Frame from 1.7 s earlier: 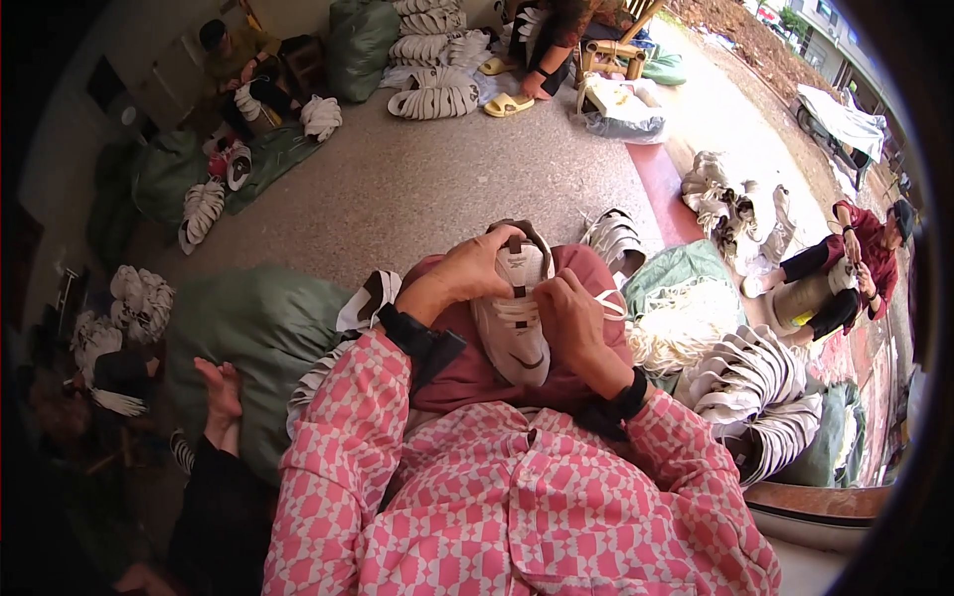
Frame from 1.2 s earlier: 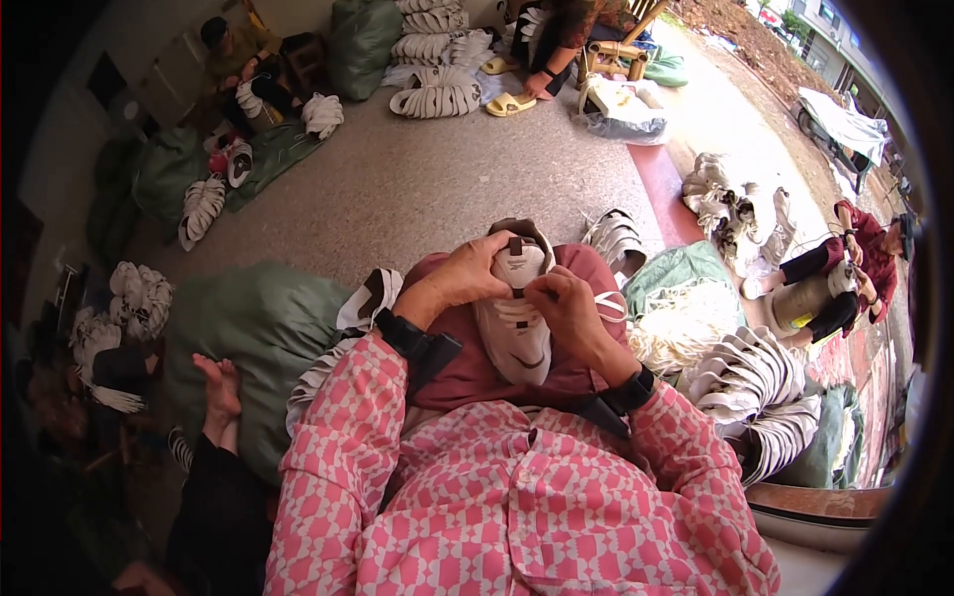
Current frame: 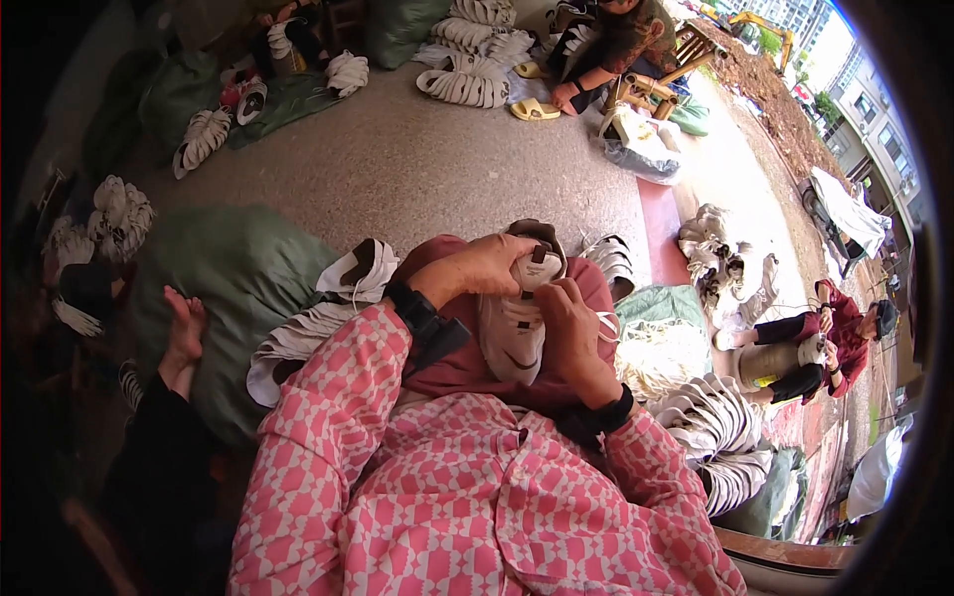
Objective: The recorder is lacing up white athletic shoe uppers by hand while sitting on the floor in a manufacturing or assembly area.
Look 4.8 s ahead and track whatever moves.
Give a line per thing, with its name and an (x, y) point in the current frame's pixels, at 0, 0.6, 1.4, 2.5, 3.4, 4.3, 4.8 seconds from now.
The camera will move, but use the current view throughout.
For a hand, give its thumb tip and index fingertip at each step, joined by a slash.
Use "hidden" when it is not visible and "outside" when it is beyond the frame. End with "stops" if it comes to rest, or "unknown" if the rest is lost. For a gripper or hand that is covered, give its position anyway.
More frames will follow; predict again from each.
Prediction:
white shoelace: (526, 305) (528, 307) (534, 296) (522, 302) (527, 301) (524, 302) (484, 281)
left hand: (517, 293)/(540, 260) (522, 293)/(545, 266) (511, 293)/(515, 256) (502, 291)/(504, 284) (499, 291)/(503, 286) (497, 291)/(501, 286) (318, 234)/(316, 232)
right hand: (546, 303)/(540, 293) (545, 294)/(545, 294) (536, 275)/(539, 251) (532, 293)/(521, 267) (528, 290)/(535, 259) (522, 291)/(536, 265) (528, 283)/(527, 268)

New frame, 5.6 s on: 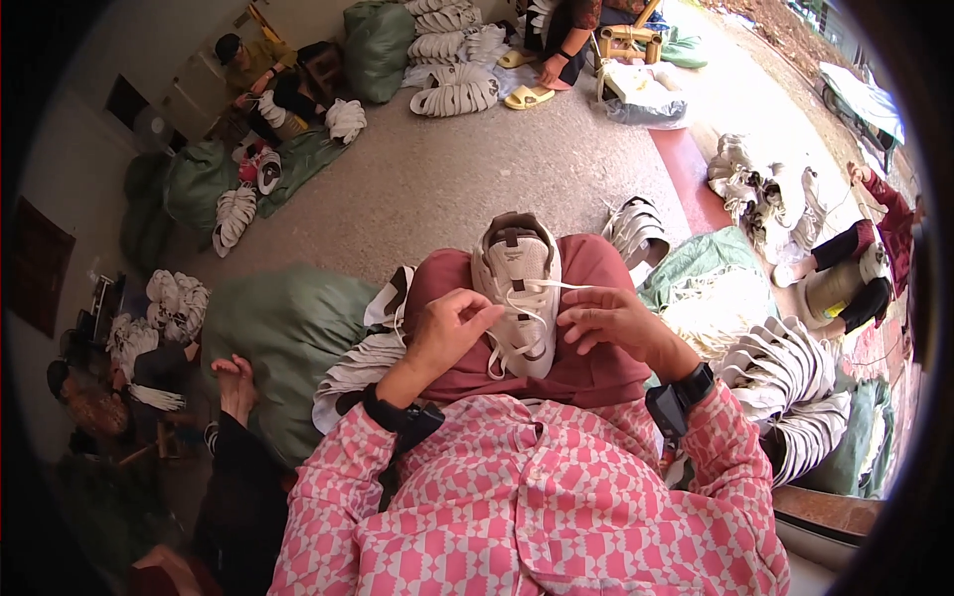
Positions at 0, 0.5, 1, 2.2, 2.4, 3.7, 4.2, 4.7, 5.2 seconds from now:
white shoelace: (525, 302) (526, 295) (519, 287) (544, 300) (544, 301) (482, 261) (503, 289) (508, 275) (512, 275)
left hand: (494, 310)/(485, 308) (502, 297)/(500, 297) (383, 322)/(384, 327) (536, 278)/(535, 273) (537, 279)/(536, 272) (305, 186)/(298, 183) (499, 335)/(499, 330) (525, 310)/(505, 248) (520, 308)/(506, 250)
right hand: (576, 309)/(565, 305) (572, 278)/(560, 282) (697, 284)/(690, 280) (566, 290)/(564, 287) (562, 288)/(560, 288) (547, 240)/(542, 244) (547, 283)/(549, 275) (550, 283)/(555, 273) (556, 278)/(554, 272)

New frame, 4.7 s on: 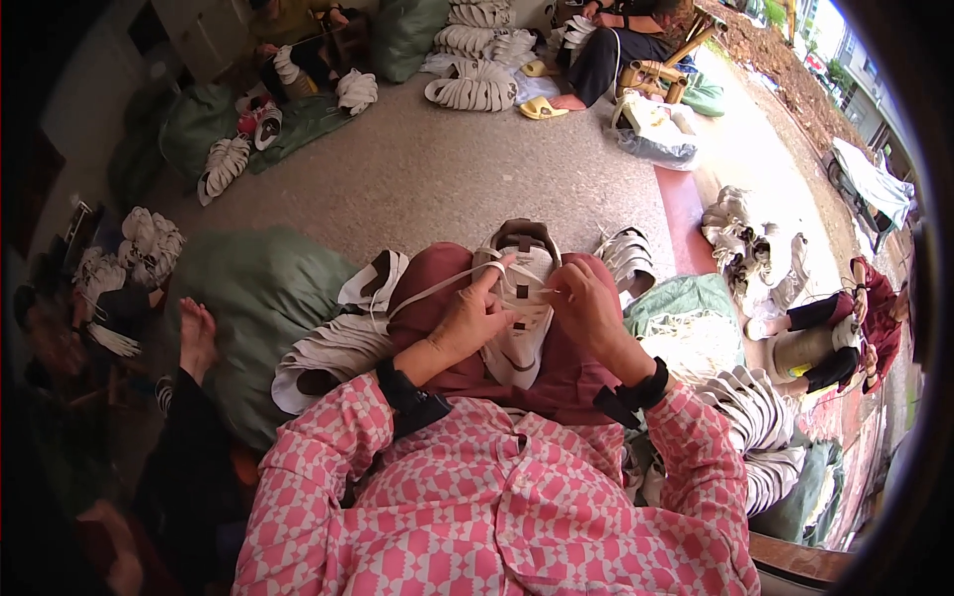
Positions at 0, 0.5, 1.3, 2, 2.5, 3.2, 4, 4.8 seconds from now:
white shoelace: (508, 280) (512, 281) (510, 288) (497, 290) (513, 293) (503, 303) (508, 310) (513, 310)
left hand: (519, 317)/(510, 253) (514, 315)/(510, 254) (489, 280)/(507, 292) (321, 266)/(331, 255) (266, 299)/(272, 281) (493, 294)/(488, 295) (507, 292)/(498, 294) (507, 298)/(509, 273)
right hand: (547, 295)/(554, 286) (555, 292)/(555, 286) (585, 289)/(577, 280) (539, 260)/(543, 257) (760, 305)/(754, 294) (534, 312)/(529, 294) (516, 321)/(518, 302) (527, 292)/(522, 285)

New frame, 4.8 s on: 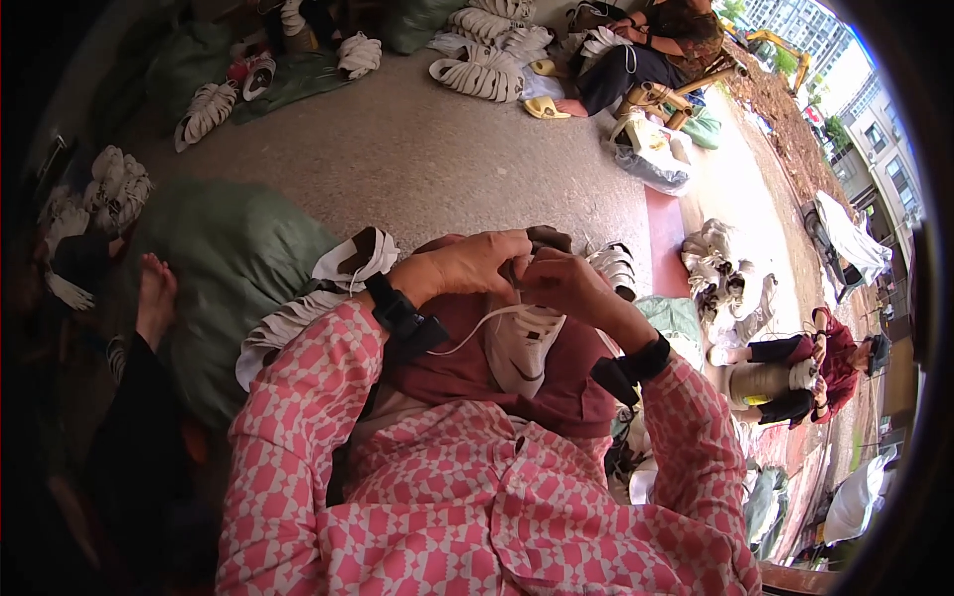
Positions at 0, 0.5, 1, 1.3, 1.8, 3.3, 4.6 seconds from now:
white shoelace: (514, 310) (548, 298) (533, 291) (541, 287) (540, 292) (542, 301) (543, 294)
left hand: (511, 297)/(516, 272) (523, 309)/(513, 293) (510, 314)/(494, 299) (511, 287)/(509, 283) (507, 302)/(514, 287) (502, 326)/(481, 313) (528, 293)/(534, 264)
right hand: (530, 294)/(527, 285) (582, 244)/(570, 253) (692, 235)/(689, 232) (658, 257)/(644, 259) (567, 317)/(571, 304) (553, 346)/(563, 337) (590, 233)/(591, 260)

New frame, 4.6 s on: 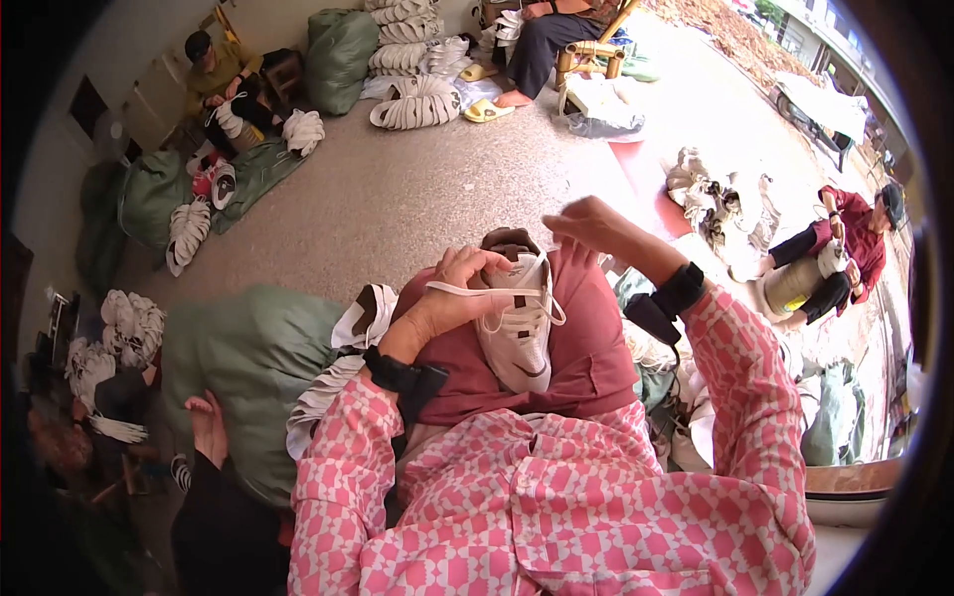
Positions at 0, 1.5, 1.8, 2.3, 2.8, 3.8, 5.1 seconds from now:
left hand: (505, 299)/(503, 270) (454, 253)/(461, 268) (390, 264)/(401, 265) (349, 274)/(361, 265) (434, 285)/(447, 297) (471, 292)/(468, 299) (483, 293)/(473, 289)
right hand: (540, 220)/(555, 243) (577, 254)/(563, 250) (607, 254)/(591, 249) (631, 250)/(619, 246) (579, 266)/(577, 278) (555, 274)/(561, 290) (504, 280)/(500, 277)

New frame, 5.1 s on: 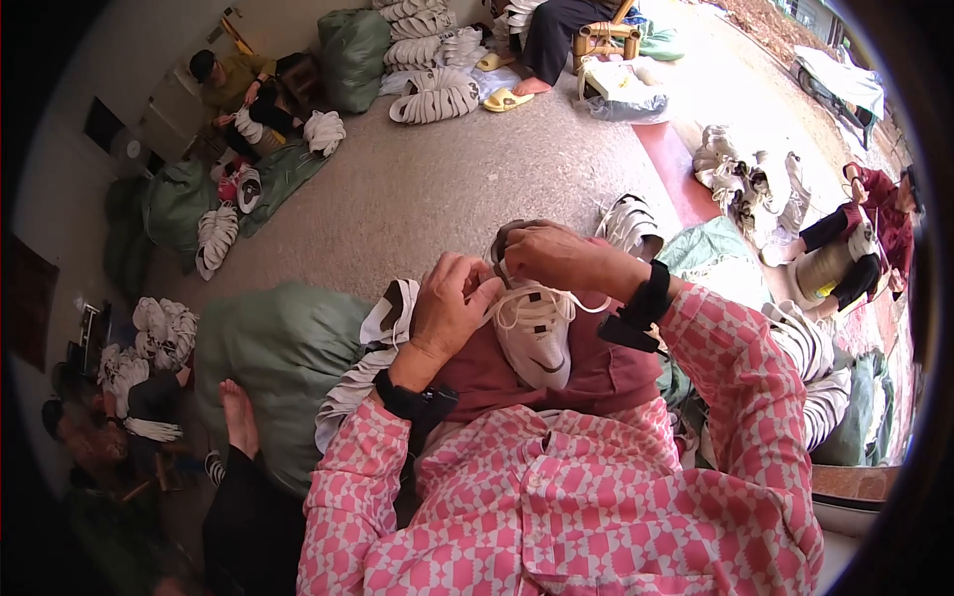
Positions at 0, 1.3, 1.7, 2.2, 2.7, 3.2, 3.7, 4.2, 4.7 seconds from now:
left hand: (497, 287)/(488, 284) (496, 303)/(487, 302) (530, 273)/(531, 264) (515, 259)/(511, 257) (439, 264)/(439, 259) (492, 294)/(483, 283) (492, 293)/(490, 287) (488, 286)/(480, 297) (494, 314)/(478, 292)
right hand: (521, 273)/(516, 270) (568, 241)/(576, 259) (571, 275)/(582, 289) (578, 255)/(575, 274) (588, 275)/(581, 263) (535, 278)/(526, 272) (514, 279)/(515, 275) (532, 267)/(545, 254) (573, 267)/(564, 260)

